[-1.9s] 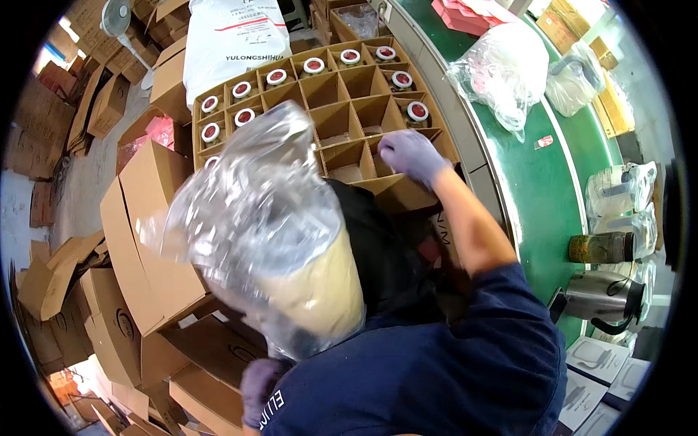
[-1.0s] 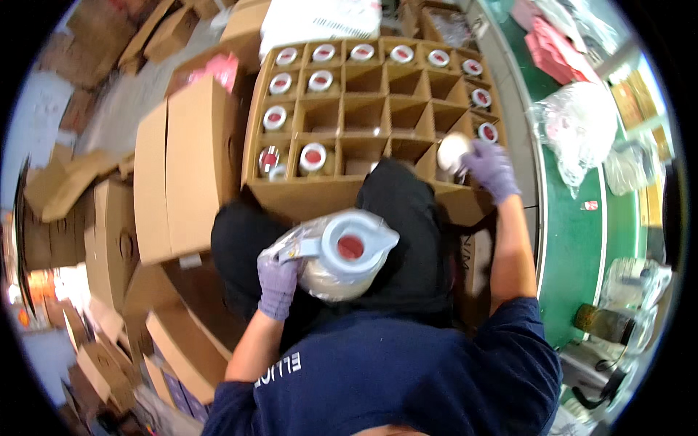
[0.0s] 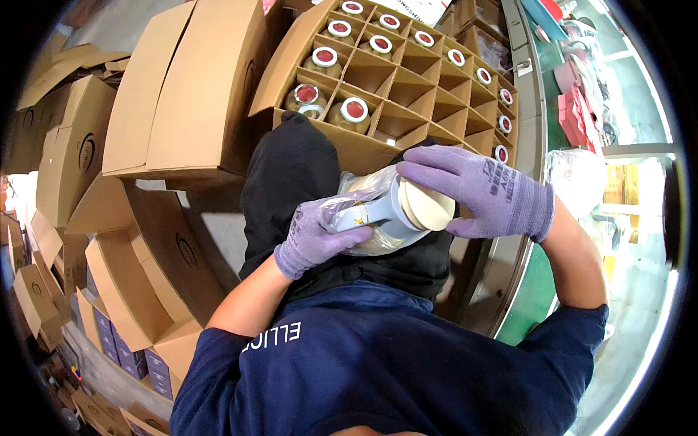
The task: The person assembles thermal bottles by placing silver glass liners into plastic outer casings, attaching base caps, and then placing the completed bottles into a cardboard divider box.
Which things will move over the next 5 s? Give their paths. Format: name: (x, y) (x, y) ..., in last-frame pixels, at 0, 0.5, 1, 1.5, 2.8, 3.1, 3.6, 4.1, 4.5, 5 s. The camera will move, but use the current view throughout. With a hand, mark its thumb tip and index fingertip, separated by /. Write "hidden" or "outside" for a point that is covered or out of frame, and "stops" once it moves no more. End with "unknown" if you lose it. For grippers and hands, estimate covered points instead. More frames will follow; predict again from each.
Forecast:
cream screw lid with blue lever: (426, 203) (428, 201) (428, 215) (430, 202) (425, 205) (429, 206) (427, 206) (431, 214) (428, 213) (409, 194)
left hand: (369, 236)/(365, 200) (379, 239)/(375, 201) (382, 246)/(382, 206) (384, 243)/(381, 208) (382, 249)/(380, 215) (384, 249)/(381, 216) (383, 248)/(378, 216) (384, 247)/(374, 223) (383, 247)/(375, 214) (378, 237)/(373, 201)
right hand: (449, 224)/(404, 163) (418, 234)/(445, 163) (449, 228)/(404, 184) (416, 232)/(448, 176) (417, 239)/(433, 152) (424, 233)/(436, 166) (417, 208)/(450, 189) (427, 203)/(454, 185) (431, 219)/(440, 166) (387, 227)/(424, 183)

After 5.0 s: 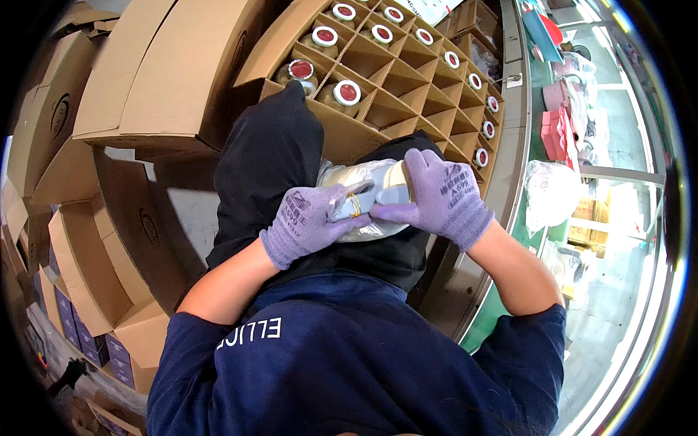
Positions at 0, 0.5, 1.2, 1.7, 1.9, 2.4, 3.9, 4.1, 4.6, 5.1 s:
cream thermos jug wrapped in plastic: (362, 199) (392, 165) (562, 273) hidden hidden hidden hidden hidden hidden hidden
cardboard carton of thermos casings: (169, 74) (169, 74) (169, 74) (173, 38) outside (162, 27) (170, 46) (159, 11) (178, 65) (154, 75)
left hand: (365, 224)/(362, 186) (400, 257)/(416, 229) (182, 122)/(177, 109) (168, 71)/(134, 82) (182, 45)/(178, 37) (268, 133)/(260, 77) (202, 127)/(181, 121) (192, 125)/(177, 91) (142, 267)/(118, 272) (117, 173)/(99, 133)
right hand: (377, 214)/(417, 173) (370, 229)/(395, 200) (586, 263)/(591, 269) (569, 193)/(578, 190) (478, 93)/(485, 64) (269, 63)/(259, 39) (235, 74)/(234, 63) (236, 37)/(230, 18) outside (237, 131)/(220, 111)

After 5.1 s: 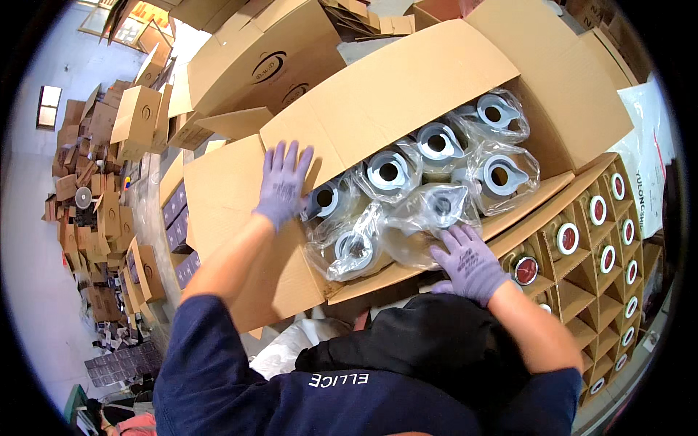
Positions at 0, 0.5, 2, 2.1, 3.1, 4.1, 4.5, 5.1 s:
cardboard carton of thermos casings: (393, 180) (403, 180) (416, 154) stops
cream thermos casing with blue handle: (428, 223) (426, 223) outside outside outside stops
clear plastic bag: (425, 227) (421, 227) (476, 433) (474, 435) (565, 340) (567, 356) (585, 344) (585, 344)
white sealing ring: (512, 288) (512, 288) (512, 288) (512, 288) (514, 281) (522, 270) (523, 272) (527, 276)
left hand: (302, 196)/(303, 146) (271, 103)/(264, 92) (411, 422)/(444, 425) (411, 425)/(447, 425) (507, 272)/(501, 259) (518, 259)/(520, 239) (514, 271)/(538, 252) (506, 277)/(537, 236)
right hand: (434, 274)/(434, 242) (430, 270)/(436, 262) outside/(526, 434) outside (558, 418)/(572, 416) (563, 368)/(574, 357) (537, 323)/(540, 311) (526, 312)/(530, 300)

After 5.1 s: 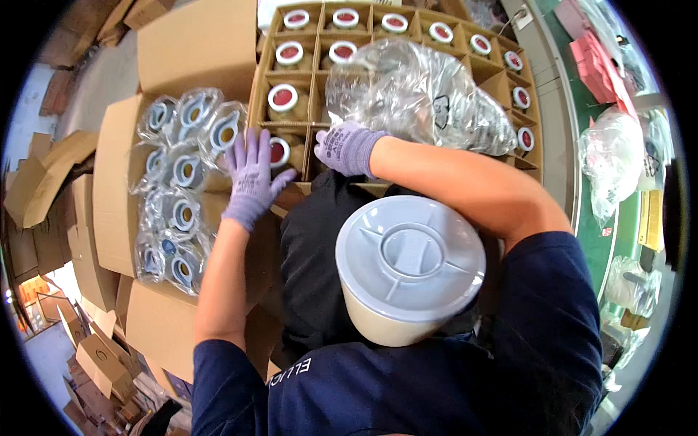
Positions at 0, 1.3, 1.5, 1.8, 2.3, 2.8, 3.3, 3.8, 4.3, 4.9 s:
cream thermos casing with blue handle: (401, 305) (401, 305) (396, 316) (386, 305) (398, 303) (392, 306) (404, 294) (416, 303) (408, 303) (408, 295)
clear plastic bag: (420, 98) (420, 98) (420, 98) (392, 52) (449, 150) stops
round blue-grey base cap: (411, 255) (411, 255) (403, 272) (387, 267) (417, 253) (405, 255) (407, 241) (418, 248) (406, 250) (404, 237)
left hand: (287, 169)/(258, 130) (326, 176)/(300, 131) (370, 306)/(377, 232) (365, 343)/(372, 274) (378, 286)/(392, 256) (351, 267)/(383, 223) (378, 351)/(403, 301) (386, 273)/(401, 217) (325, 231)/(376, 185) (321, 222)/(364, 177)
right hand: (335, 160)/(330, 152) (498, 337)/(493, 236) (460, 25)/outside (403, 124)/(399, 119) (453, 211)/(441, 212) (481, 299)/(502, 248) (465, 263)/(469, 215) (483, 267)/(456, 205) (470, 338)/(457, 221) (460, 208)/(453, 140)

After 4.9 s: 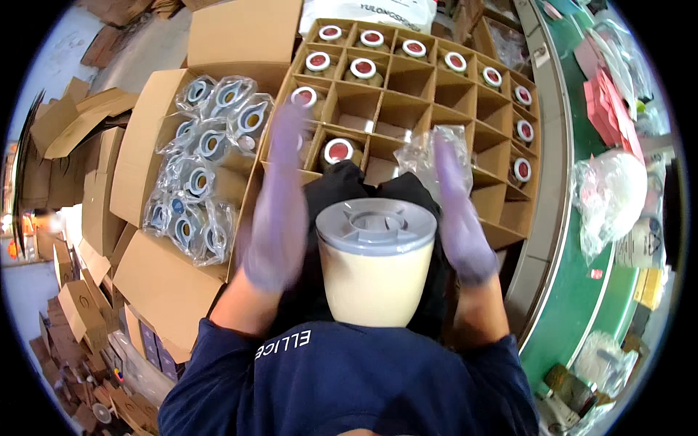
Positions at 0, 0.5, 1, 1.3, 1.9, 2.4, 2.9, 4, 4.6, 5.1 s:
cream thermos casing with blue handle: (374, 283) (378, 284) (367, 264) (367, 264) (367, 264) (367, 264) (367, 264) (398, 299) (454, 324) (443, 314)
round blue-grey base cap: (376, 225) (381, 226) (342, 119) (330, 120) (318, 129) hidden hidden (319, 136) stops
silver glass liner: (363, 72) (363, 72) (363, 72) (363, 72) (362, 58) (436, 83) (471, 165) hidden hidden hidden
left hand: (303, 188)/(346, 163) (310, 190)/(348, 149) (320, 116)/(326, 100) (315, 126)/(317, 113) (307, 139)/(265, 98) (443, 101)/outside (491, 185)/(538, 109) (297, 371)/(261, 271) (422, 375)/(457, 317) (415, 378)/(421, 305)
right hand: (421, 197)/(423, 141) (428, 196)/(421, 161) (392, 90)/(391, 59) (374, 139)/(373, 134) (350, 51)/(359, 33) (532, 187)/(481, 103) (543, 170)/(473, 131) (459, 301)/(472, 266) (470, 288)/(463, 256) (460, 289)/(453, 256)

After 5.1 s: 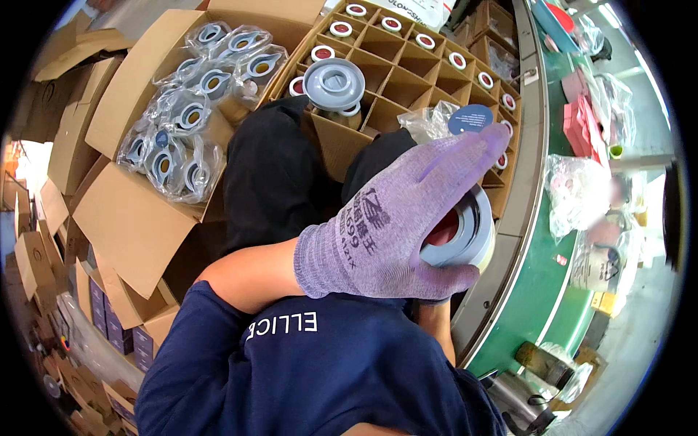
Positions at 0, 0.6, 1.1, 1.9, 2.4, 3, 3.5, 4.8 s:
cream thermos casing with blue handle: (460, 231) (471, 228) (366, 217) (368, 225) (361, 238) (370, 246) (362, 231) (351, 228)
round blue-grey base cap: (334, 84) (334, 84) (334, 84) (396, 163) (396, 172) (396, 180) (391, 164) (393, 163)
left hand: (458, 275)/(498, 139) (460, 266)/(506, 133) (292, 129)/(290, 113) (373, 170)/(381, 143) (354, 168)/(381, 163) (382, 198)/(368, 164) (362, 132)/(383, 127) (349, 126)/(367, 108)
right hand: (454, 237)/(444, 210) (462, 227)/(453, 198) (354, 185)/(371, 169) (437, 179)/(410, 160) (426, 221)/(411, 192) (434, 162)/(400, 154) (426, 197)/(425, 142) (445, 232)/(408, 158)

